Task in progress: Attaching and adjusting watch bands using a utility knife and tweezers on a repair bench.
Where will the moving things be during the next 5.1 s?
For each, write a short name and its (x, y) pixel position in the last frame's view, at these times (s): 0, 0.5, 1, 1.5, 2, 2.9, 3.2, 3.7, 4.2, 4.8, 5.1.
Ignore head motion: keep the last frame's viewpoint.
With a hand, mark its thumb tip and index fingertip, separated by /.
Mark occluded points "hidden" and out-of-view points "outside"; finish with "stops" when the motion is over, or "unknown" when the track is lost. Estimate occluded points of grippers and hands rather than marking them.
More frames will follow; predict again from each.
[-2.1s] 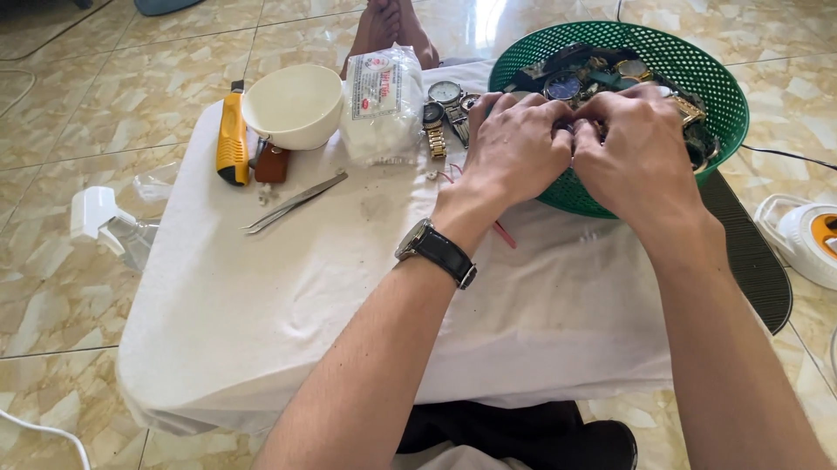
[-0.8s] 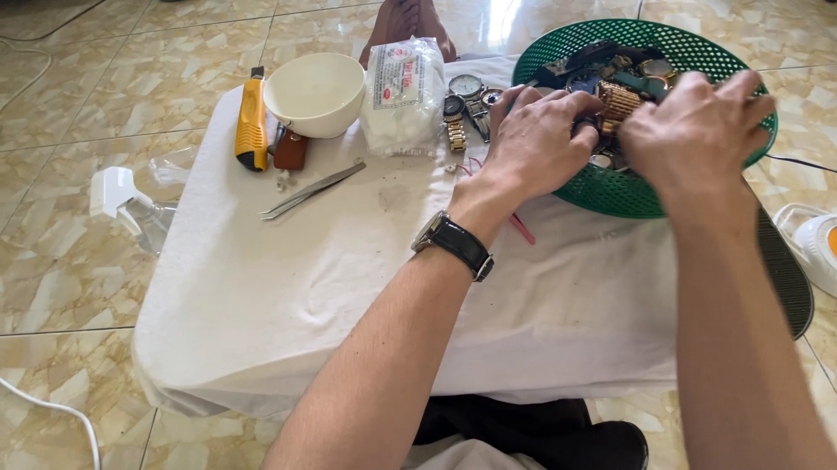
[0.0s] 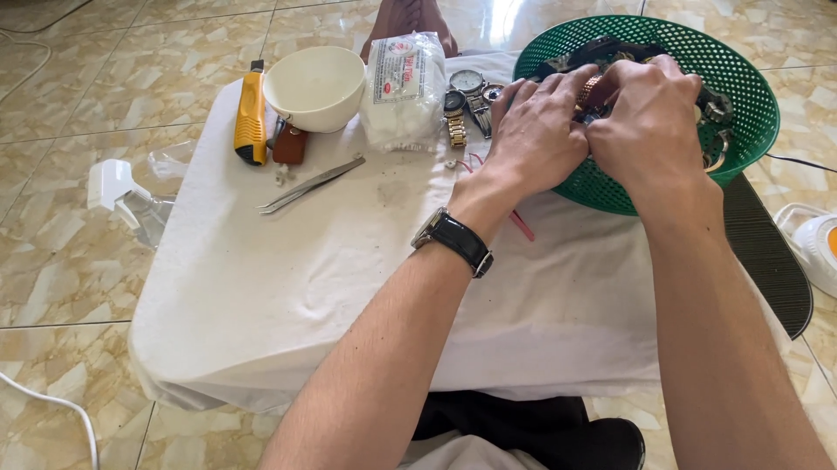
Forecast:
rose-gold watch with mesh band: hidden hidden hidden hidden hidden (652, 65) (650, 18) (446, 144) (440, 139) (426, 138) (421, 128)
left hand: (575, 128)/(591, 64) (579, 125)/(597, 94) (584, 123)/(597, 97) (581, 125)/(593, 98) (583, 125)/(596, 107) (585, 122)/(597, 111) (585, 57)/(574, 33) (427, 142)/(441, 136) (436, 156)/(448, 140) (421, 126)/(433, 133) (427, 126)/(433, 141)
right hand: (600, 123)/(594, 97) (599, 129)/(598, 103) (615, 132)/(645, 115) (613, 141)/(634, 116) (693, 124)/(659, 108) (671, 59)/(666, 72) outside (463, 151)/(457, 140) (457, 127)/(456, 108) (439, 176)/(437, 129) (418, 162)/(416, 163)

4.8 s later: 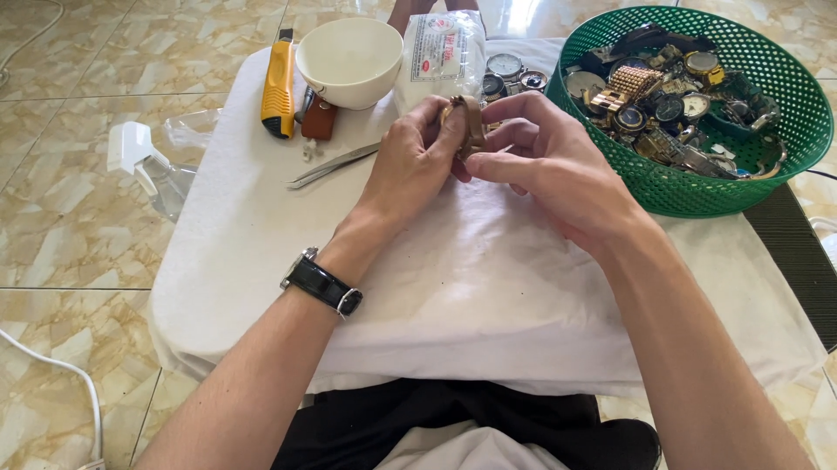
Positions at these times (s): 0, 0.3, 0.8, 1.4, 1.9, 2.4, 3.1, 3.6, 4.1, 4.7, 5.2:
rose-gold watch with mesh band: (467, 125) (464, 115) (475, 116) (458, 70) (464, 102) (474, 111) (479, 105) (486, 125) (489, 134) (483, 127) (480, 115)
left hand: (463, 113)/(472, 122) (471, 113)/(472, 130) (478, 134)/(466, 118) (459, 77)/(458, 61) (467, 88)/(469, 88) (491, 106)/(479, 104) (500, 111)/(486, 118) (511, 128)/(500, 132) (522, 149)/(505, 129) (515, 137)/(496, 122) (499, 114)/(494, 114)
right hand: (480, 166)/(478, 118) (459, 150)/(456, 151) (519, 113)/(511, 98) (516, 116)/(499, 104) (501, 130)/(486, 123) (480, 150)/(481, 159) (540, 131)/(547, 152) (559, 91)/(522, 111) (569, 75)/(529, 111) (578, 72)/(531, 126) (541, 124)/(528, 128)

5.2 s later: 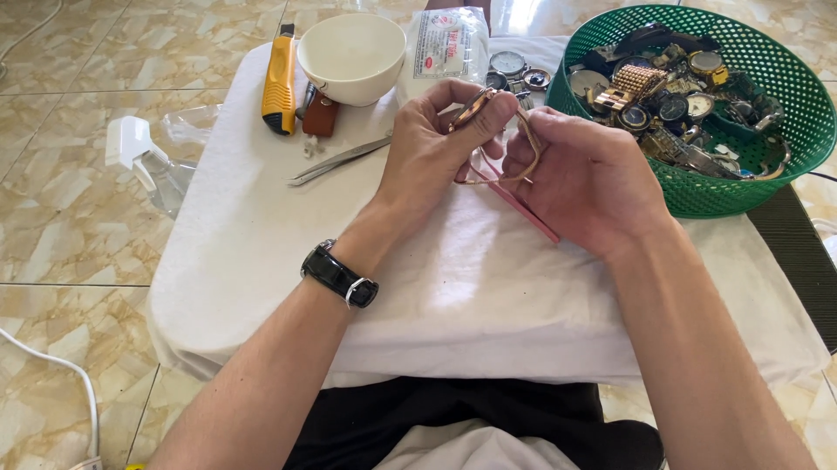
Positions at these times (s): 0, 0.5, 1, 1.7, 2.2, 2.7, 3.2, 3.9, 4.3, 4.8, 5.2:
rose-gold watch with mesh band: (484, 112) (481, 113) (487, 113) (484, 130) (488, 123) (495, 126) (496, 127) (505, 135) (498, 139) stops
left hand: (504, 111)/(498, 111) (509, 110)/(494, 125) (510, 124)/(496, 119) (517, 148)/(506, 129) (508, 143)/(504, 96) (501, 139)/(505, 107) (505, 140)/(509, 127) (516, 155)/(520, 144) (507, 143)/(506, 114) (503, 146)/(504, 123) (505, 137)/(501, 114)
right hand: (545, 121)/(532, 125) (551, 107)/(535, 116) (583, 82)/(561, 110) (538, 99)/(508, 140) (538, 110)/(532, 113) (534, 103)/(523, 97) (518, 105)/(511, 94) (535, 115)/(524, 113) (527, 111)/(518, 119) (540, 109)/(525, 106) (530, 114)/(529, 102)

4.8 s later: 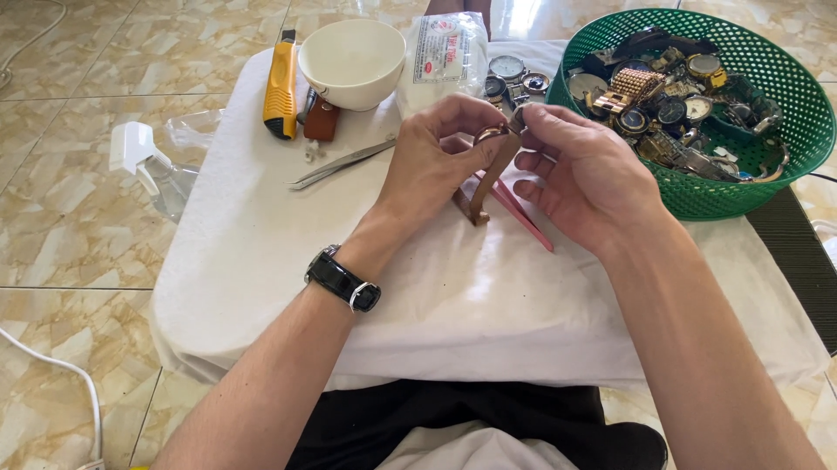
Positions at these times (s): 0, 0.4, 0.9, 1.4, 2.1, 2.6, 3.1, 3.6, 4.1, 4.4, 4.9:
rose-gold watch with mesh band: (497, 142) (493, 138) (491, 137) (502, 123) (518, 130) (522, 131) (518, 121) (500, 105) (501, 131) (506, 131) (510, 133)
left hand: (501, 149)/(502, 127) (504, 140)/(499, 117) (505, 142)/(496, 118) (493, 139)/(481, 95) (528, 183)/(502, 147) (527, 183)/(516, 162) (530, 161)/(511, 161) (498, 130)/(493, 112) (514, 144)/(521, 154) (499, 119)/(505, 161) (486, 110)/(510, 158)
right hand: (537, 112)/(523, 109) (528, 117)/(526, 106) (537, 114)/(533, 120) (522, 142)/(528, 108) (535, 121)/(531, 97) (535, 122)/(529, 99) (540, 122)/(534, 96) (533, 124)/(536, 93) (528, 119)/(521, 95) (526, 123)/(517, 95) (521, 124)/(505, 107)

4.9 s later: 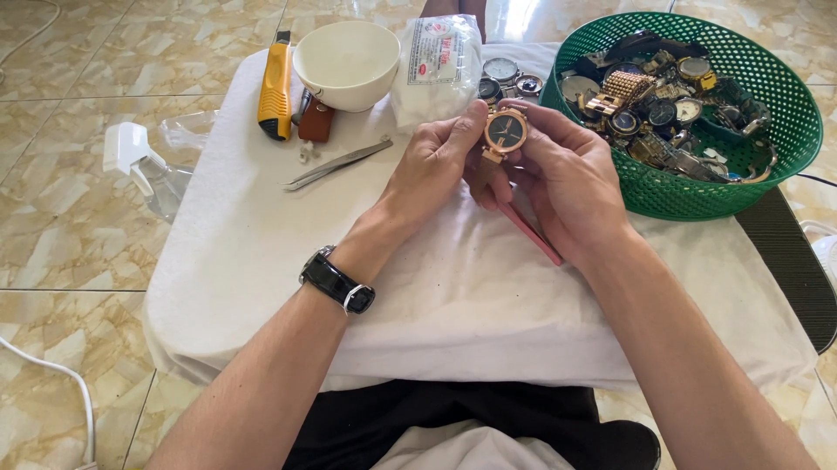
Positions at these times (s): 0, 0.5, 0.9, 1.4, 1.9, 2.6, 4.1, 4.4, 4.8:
rose-gold watch with mesh band: (505, 132) (504, 126) (506, 130) (505, 129) (509, 131) (511, 130) (452, 88) (457, 149) (483, 117)
dark metal watch: hidden hidden hidden hidden hidden hidden (494, 113) (499, 118) (511, 131)
left hand: (481, 109)/(504, 157) (490, 97)/(510, 146) (489, 101)/(511, 146) (493, 102)/(511, 150) (495, 106)/(515, 152) (500, 112)/(507, 156) (455, 97)/(456, 102) (476, 109)/(473, 117) (500, 137)/(500, 112)
right hand: (516, 123)/(500, 106) (514, 130)/(501, 119) (519, 133)/(502, 131) (519, 137)/(503, 135) (517, 137)/(501, 133) (516, 126)/(502, 120) (519, 90)/(490, 100) (531, 107)/(509, 108) (538, 95)/(520, 125)

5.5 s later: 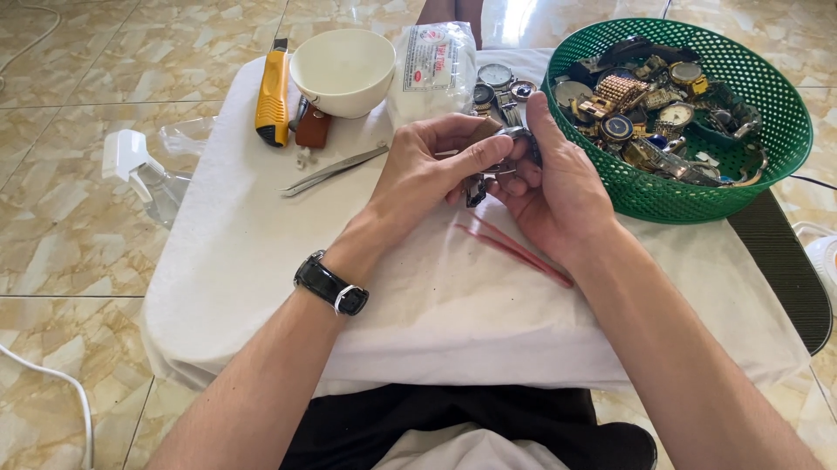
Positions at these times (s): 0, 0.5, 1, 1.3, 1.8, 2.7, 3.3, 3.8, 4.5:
dark metal watch: (510, 141) (507, 144) (513, 140) (510, 137) (500, 128) (498, 137) (504, 139) (496, 153) (504, 143)
left hand: (501, 149)/(504, 134) (502, 152)/(500, 138) (502, 162)/(499, 143) (499, 156)/(498, 137) (478, 134)/(482, 150) (486, 146)/(488, 150) (485, 137)/(488, 162) (474, 119)/(481, 163) (465, 116)/(470, 126)
right hand: (545, 99)/(526, 139) (541, 106)/(525, 144) (548, 107)/(539, 148) (552, 101)/(537, 149) (537, 99)/(519, 140) (519, 119)/(507, 125) (536, 98)/(515, 134) (530, 91)/(517, 146) (530, 95)/(505, 147)

